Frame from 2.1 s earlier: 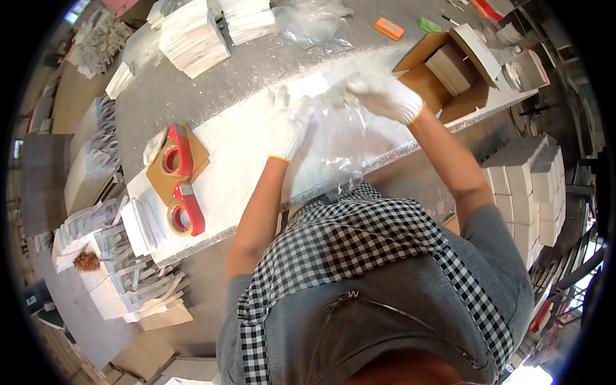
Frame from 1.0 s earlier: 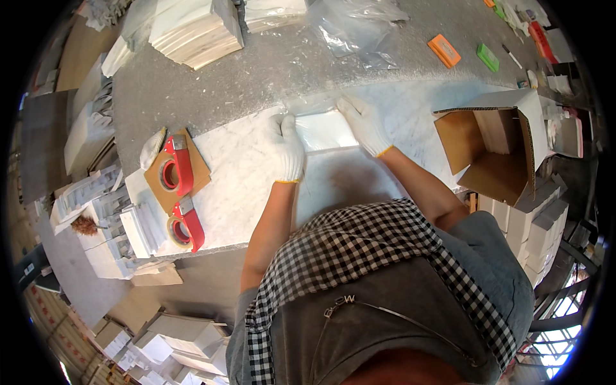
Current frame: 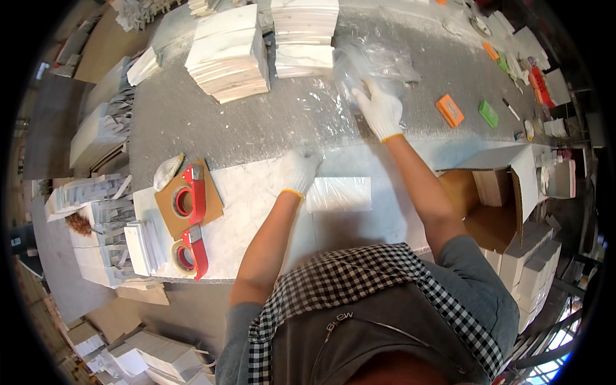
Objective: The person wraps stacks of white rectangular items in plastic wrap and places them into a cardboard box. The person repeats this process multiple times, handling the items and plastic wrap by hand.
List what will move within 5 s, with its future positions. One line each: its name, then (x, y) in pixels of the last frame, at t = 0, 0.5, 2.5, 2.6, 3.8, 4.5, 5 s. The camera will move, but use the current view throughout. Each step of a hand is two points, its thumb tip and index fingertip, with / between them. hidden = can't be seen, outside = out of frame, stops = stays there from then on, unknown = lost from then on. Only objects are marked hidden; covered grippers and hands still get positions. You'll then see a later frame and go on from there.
clear plastic wrap sheet: (335, 154) (334, 154) (328, 149) (329, 148) (360, 143) (342, 224) (341, 212)
small bunch of white marble tiles: (304, 58) (297, 57) (330, 193) (330, 192) (342, 192) stops
left hand: (319, 158)/(317, 161) (320, 156)/(319, 158) (318, 149)/(317, 154) (318, 148)/(317, 154) (349, 137)/(351, 129) (338, 266)/(339, 258) (341, 252)/(346, 238)
right hand: (352, 91)/(360, 81) (302, 68)/(308, 49) (343, 212)/(333, 170) (343, 212)/(332, 170) (380, 145)/(365, 135) (367, 241)/(367, 236) (361, 159)/(361, 145)

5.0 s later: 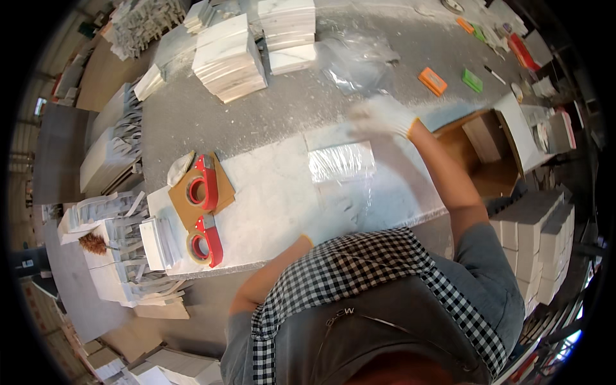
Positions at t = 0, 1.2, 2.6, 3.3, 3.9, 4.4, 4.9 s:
clear plastic wrap sheet: (346, 188) (354, 185) (352, 189) (344, 135) (347, 138) stops
small bunch of white marble tiles: (293, 57) (286, 63) (337, 160) (342, 162) stops
left hand: (352, 227)/(355, 213) (358, 226)/(365, 215) (357, 232)/(356, 228) (332, 113)/(329, 110) (328, 123)/(330, 127) (332, 129)/(333, 131) (333, 131)/(334, 131)
right hand: (355, 130)/(354, 119) (293, 75)/(293, 54) (369, 171)/(353, 142) (366, 144)/(360, 136) (367, 118)/(368, 117) (293, 65)/(289, 56) (318, 68)/(320, 47)

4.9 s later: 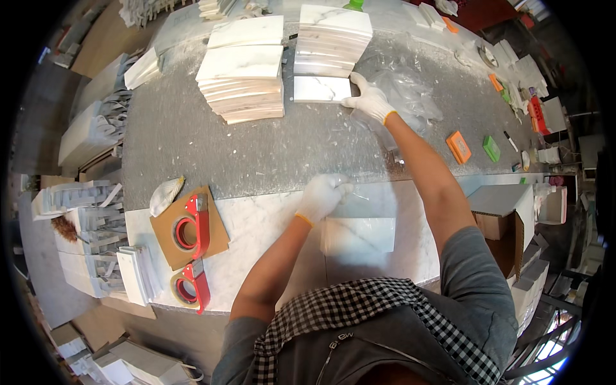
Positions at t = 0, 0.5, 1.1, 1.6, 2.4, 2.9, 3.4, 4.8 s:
clear plastic wrap sheet: (360, 200) (359, 199) (358, 202) (359, 218) (363, 185) (367, 226) (366, 223) (370, 219)
stack of white marble tiles: (358, 241) (358, 241) (358, 241) (358, 241) (358, 241) (359, 236) (359, 229) (369, 218)
small bunch of white marble tiles: (321, 90) (321, 90) (316, 92) (349, 162) (355, 223) (360, 216) (360, 213) (370, 206)
left hand: (349, 186)/(349, 183) (350, 187)/(349, 186) (350, 189)/(348, 186) (348, 178)/(347, 173) (350, 169)/(349, 171) (349, 251)/(351, 241) (352, 242)/(355, 212) (357, 239)/(364, 210)
right hand: (345, 102)/(351, 75) (341, 106)/(348, 74) (324, 109)/(328, 84) (360, 195)/(359, 142) (385, 191)/(384, 173) (390, 244)/(384, 233) (383, 253)/(375, 248) (395, 362)/(394, 359)

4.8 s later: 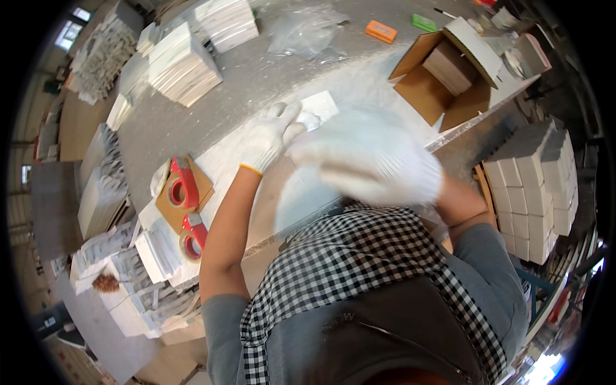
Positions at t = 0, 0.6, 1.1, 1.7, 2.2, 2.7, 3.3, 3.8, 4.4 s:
clear plastic wrap sheet: (316, 111) (316, 111) (316, 111) (305, 124) (306, 139) (317, 160) (317, 161) (322, 155) (266, 180)
stack of white marble tiles: (313, 116) (307, 126) (310, 125) (304, 130) (306, 140) (317, 164) (317, 164) (321, 156) (269, 179)
small bunch of white marble tiles: (313, 109) (305, 114) (307, 112) (301, 120) (310, 152) (324, 179) (322, 179) (327, 168) (282, 190)
left hand: (301, 131)/(296, 106) (295, 125)/(291, 104) (302, 122)/(297, 103) (287, 116)/(284, 125) (298, 147)/(278, 133) (325, 189)/(285, 152) (318, 196)/(286, 147) (324, 176)/(304, 129) (292, 204)/(271, 173)
right hand: (324, 175)/(307, 160) (361, 354)/(328, 348) (367, 381)/(333, 374) (304, 100)/(318, 87) (321, 134)/(324, 106) (343, 182)/(334, 122) (346, 181)/(335, 129) (335, 173)/(311, 124) (293, 200)/(254, 144)

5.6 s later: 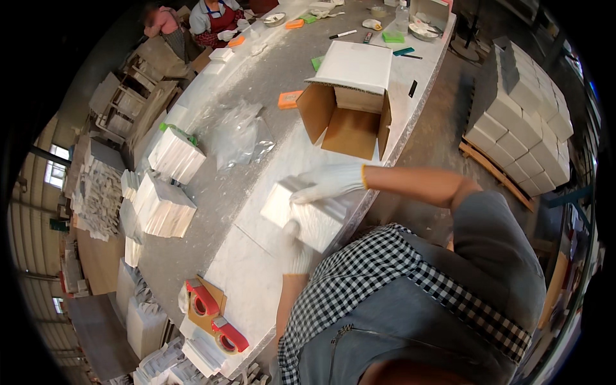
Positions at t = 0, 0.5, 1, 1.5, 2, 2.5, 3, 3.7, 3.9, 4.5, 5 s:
clear plastic wrap sheet: (303, 212) (340, 130) hidden hidden hidden hidden (335, 121) (344, 98) (344, 98) (344, 98) hidden
stack of white marble tiles: (303, 212) (341, 128) hidden hidden hidden hidden (334, 121) (341, 98) stops
small bunch of white marble tiles: (284, 204) (338, 126) hidden hidden hidden hidden hidden hidden hidden hidden hidden
cardboard box: (350, 96) (350, 96) (344, 93) (340, 102) (340, 109) (299, 173) (317, 132) (344, 89) (341, 87) (344, 95) (342, 91)
left hand: (292, 224)/(301, 198) (338, 125)/(334, 117) (347, 104)/(346, 103) (344, 100)/(346, 102) (341, 105)/(345, 107) (307, 184)/(313, 187) (338, 121)/(333, 128) (375, 128)/(357, 130) (375, 119)/(359, 126) (385, 145)/(361, 134) (369, 117)/(349, 112)
right hand: (297, 203)/(305, 190) (355, 35)/(355, 31) (353, 49)/(359, 59) (360, 49)/(354, 65) (356, 69)/(347, 85) (321, 120)/(313, 139) (345, 83)/(335, 92) (394, 45)/(389, 34) (378, 63)/(369, 48) (386, 115)/(392, 93) (373, 112)/(390, 93)

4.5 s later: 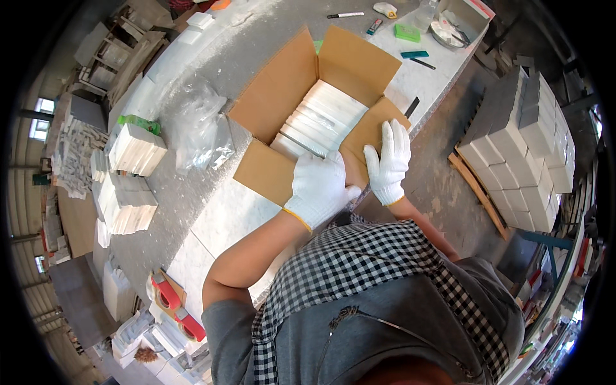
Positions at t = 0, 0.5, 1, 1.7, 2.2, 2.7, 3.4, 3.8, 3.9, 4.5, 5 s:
cardboard box: (320, 117) (316, 113) (319, 116) (319, 109) (313, 112) (309, 107) (303, 124) stops
red tape dispenser: (166, 293) (166, 293) (166, 293) (166, 293) (166, 293) (166, 293) (166, 293) (167, 287) (168, 284) (163, 305) (161, 307)
brown cardboard sheet: (169, 296) (169, 296) (169, 296) (169, 296) (169, 296) (169, 296) (169, 296) (169, 296) (169, 296) (172, 290) (162, 285)
left hand: (353, 192)/(329, 172) (342, 157)/(319, 144) (287, 114)/(267, 75) (292, 122)/(284, 123) (312, 176)/(293, 146) (324, 170)/(305, 149) (175, 298)/(172, 302) (178, 291)/(169, 295) (180, 288)/(172, 292) (168, 308)/(168, 311) (166, 309)/(165, 311)
right hand: (368, 148)/(383, 124) (351, 144)/(381, 121) (328, 133)/(378, 115) (352, 103)/(351, 72) (343, 174)/(329, 147) (349, 158)/(345, 141) (307, 193)/(286, 177) (227, 264)/(223, 255) (209, 268)/(207, 261) (169, 273)/(160, 258) (153, 252)/(159, 249)

